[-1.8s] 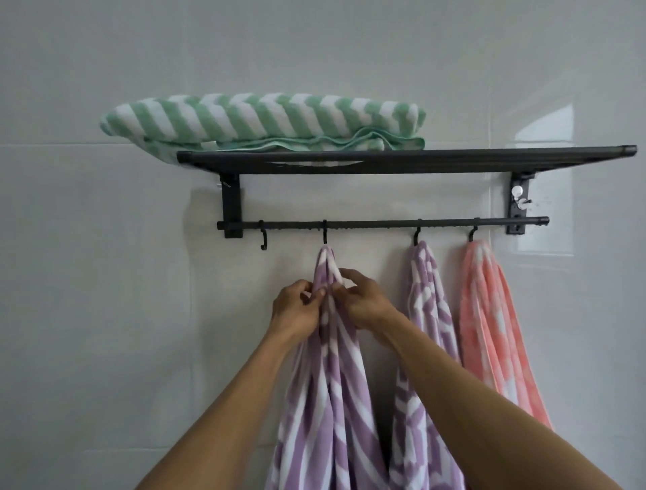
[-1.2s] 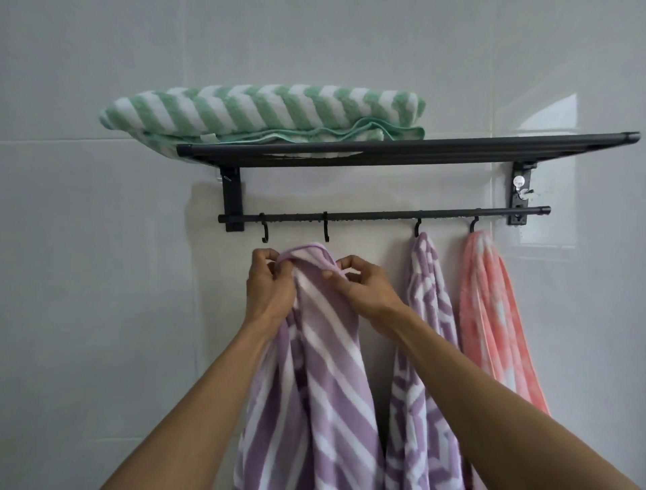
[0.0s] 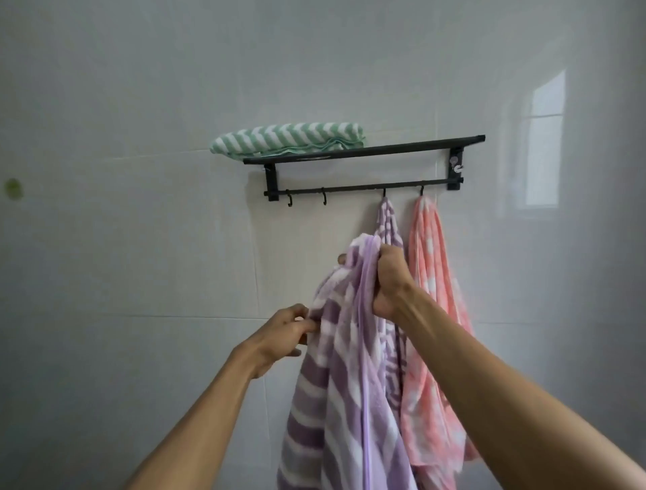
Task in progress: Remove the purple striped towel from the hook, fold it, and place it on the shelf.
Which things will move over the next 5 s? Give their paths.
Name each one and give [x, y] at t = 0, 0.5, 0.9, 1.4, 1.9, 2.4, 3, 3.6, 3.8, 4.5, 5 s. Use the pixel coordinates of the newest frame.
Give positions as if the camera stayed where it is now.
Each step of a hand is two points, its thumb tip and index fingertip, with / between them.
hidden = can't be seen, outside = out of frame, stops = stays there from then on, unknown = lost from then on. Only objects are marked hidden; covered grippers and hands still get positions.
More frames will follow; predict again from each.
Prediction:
purple and white striped towel: [345, 379] [308, 395] [315, 424] [337, 425] [392, 437] [396, 429] [393, 423] [367, 418] [369, 418] [379, 424] [381, 450]
left hand: [320, 325]/[321, 325] [321, 281]/[308, 279] [301, 359]/[307, 353] [373, 294]/[355, 297] [362, 288]/[366, 297] [351, 323]/[350, 334] [360, 326]/[355, 315] [343, 294]/[329, 318] [344, 292]/[324, 323] [338, 300]/[313, 326] [370, 301]/[369, 321]
right hand: [359, 257]/[352, 263] [331, 310]/[322, 305] [367, 271]/[351, 270] [378, 290]/[383, 288] [384, 332]/[389, 271] [428, 284]/[419, 265] [418, 302]/[396, 306] [412, 282]/[408, 278] [413, 281]/[415, 273] [417, 265]/[429, 295] [368, 330]/[365, 305]

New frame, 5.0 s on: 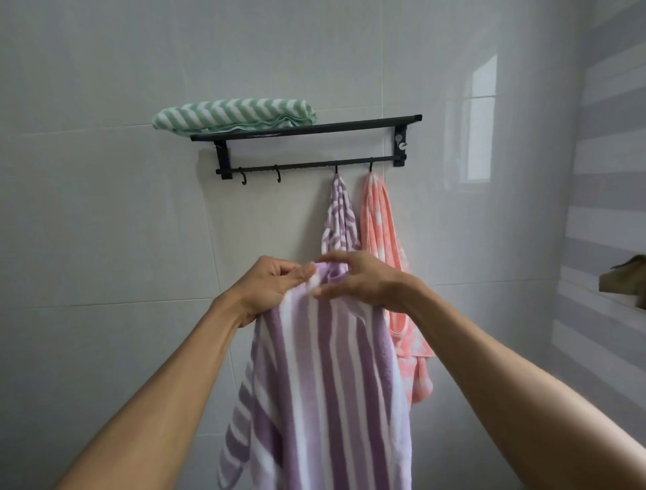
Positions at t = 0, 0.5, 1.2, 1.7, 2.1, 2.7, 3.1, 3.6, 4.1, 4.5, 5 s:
purple and white striped towel: [327, 389] [341, 371] [343, 375] [335, 391] [328, 381] [301, 379] [306, 393] [327, 390] [343, 385] [320, 389] [302, 382]
left hand: [316, 267]/[317, 286] [264, 295]/[254, 311] [269, 307]/[259, 316] [285, 278]/[274, 283] [301, 275]/[307, 279] [275, 270]/[259, 277] [261, 288]/[261, 292] [287, 279]/[295, 272] [298, 285]/[299, 270] [266, 280]/[272, 257] [196, 282]/[214, 276]
right hand: [314, 292]/[313, 272] [381, 247]/[382, 253] [359, 264]/[362, 270] [353, 260]/[362, 274] [321, 279]/[338, 281] [349, 249]/[343, 252] [329, 262]/[321, 261] [285, 282]/[286, 273] [295, 281]/[308, 271] [304, 331]/[316, 331] [376, 317]/[379, 295]

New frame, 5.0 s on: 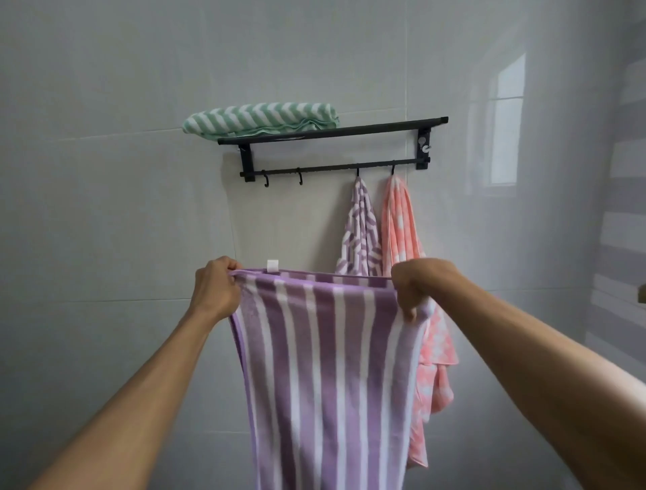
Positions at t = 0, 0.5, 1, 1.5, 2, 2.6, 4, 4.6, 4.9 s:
purple and white striped towel: [325, 384] [324, 373] [321, 367] [339, 373] [347, 396] [331, 419] [330, 436] [339, 425] [337, 429]
left hand: [223, 282]/[240, 276] [219, 263]/[233, 250] [232, 254]/[238, 263] [245, 255]/[238, 254] [266, 293]/[267, 302] [264, 331]/[259, 338] [242, 334]/[243, 341] [250, 340]/[254, 340] [243, 307]/[214, 303]
right hand: [400, 321]/[404, 299] [410, 237]/[402, 227] [394, 246]/[402, 251] [403, 234]/[408, 237] [416, 264]/[421, 282] [410, 309]/[408, 328] [399, 334]/[397, 338] [404, 321]/[399, 333] [402, 294]/[408, 302]

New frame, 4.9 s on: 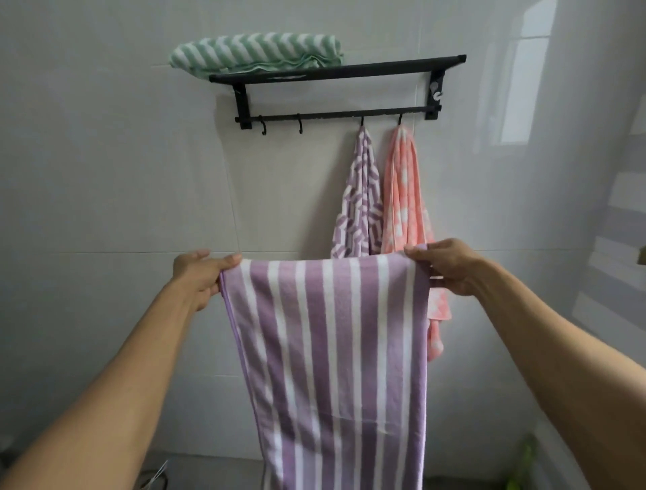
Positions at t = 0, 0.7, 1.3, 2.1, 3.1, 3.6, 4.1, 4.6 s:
purple and white striped towel: [333, 372] [326, 343] [328, 362] [332, 334] [332, 382] [324, 326] [344, 344] [332, 340]
left hand: [240, 256]/[211, 252] [244, 224]/[229, 223] [244, 284]/[240, 251] [256, 270]/[254, 272] [245, 301]/[245, 298] [244, 255]/[221, 244] [251, 286]/[244, 254] [247, 261]/[239, 237]
right hand: [403, 246]/[409, 256] [406, 208]/[414, 208] [413, 247]/[411, 229] [399, 281]/[410, 277] [393, 288]/[404, 297] [400, 238]/[408, 235] [410, 241]/[406, 236] [408, 255]/[406, 246]

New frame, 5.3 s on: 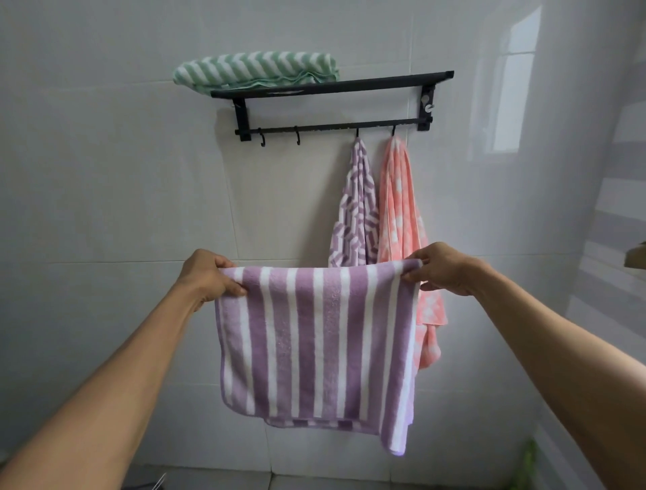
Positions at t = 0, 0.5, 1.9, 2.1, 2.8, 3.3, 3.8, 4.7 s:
purple and white striped towel: [318, 346] [313, 333] [302, 260] [301, 267] [312, 294] [307, 310] [292, 296] [422, 245]
left hand: [246, 299]/[236, 278] [243, 279]/[240, 292] [193, 226]/[202, 232] [192, 237]/[198, 240] [203, 259]/[226, 277] [229, 293]/[230, 304] [208, 275]/[208, 289] [329, 226]/[300, 200]
right hand: [407, 280]/[403, 272] [385, 280]/[397, 289] [403, 229]/[396, 223] [401, 243]/[394, 246] [400, 276]/[407, 282] [384, 305]/[393, 305] [379, 269]/[386, 276] [533, 249]/[537, 227]

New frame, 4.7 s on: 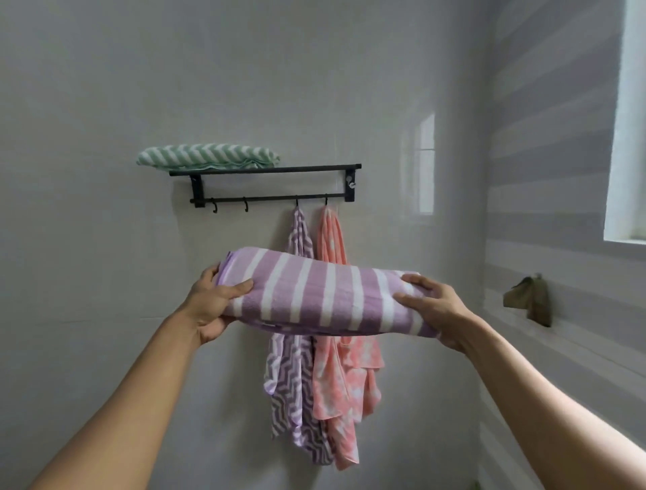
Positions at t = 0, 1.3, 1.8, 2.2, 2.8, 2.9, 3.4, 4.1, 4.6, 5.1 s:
purple and white striped towel: [323, 295] [336, 145] [331, 149] [323, 146] [330, 154] [328, 154] stops
left hand: [253, 283]/[234, 263] [280, 133]/[279, 132] [282, 144]/[283, 143] [267, 145]/[267, 146] [299, 128]/[284, 130] [298, 137]/[288, 138] [295, 144]/[296, 158] [263, 120]/[257, 130] [253, 158]/[253, 179] [285, 227]/[285, 238]
right hand: [395, 295]/[401, 280] [390, 138]/[387, 133] [374, 141]/[372, 141] [369, 137]/[368, 141] [361, 129]/[364, 140] [351, 133]/[356, 143] [358, 139]/[362, 144] [340, 135]/[345, 146] [335, 173]/[339, 183] [344, 233]/[341, 229]

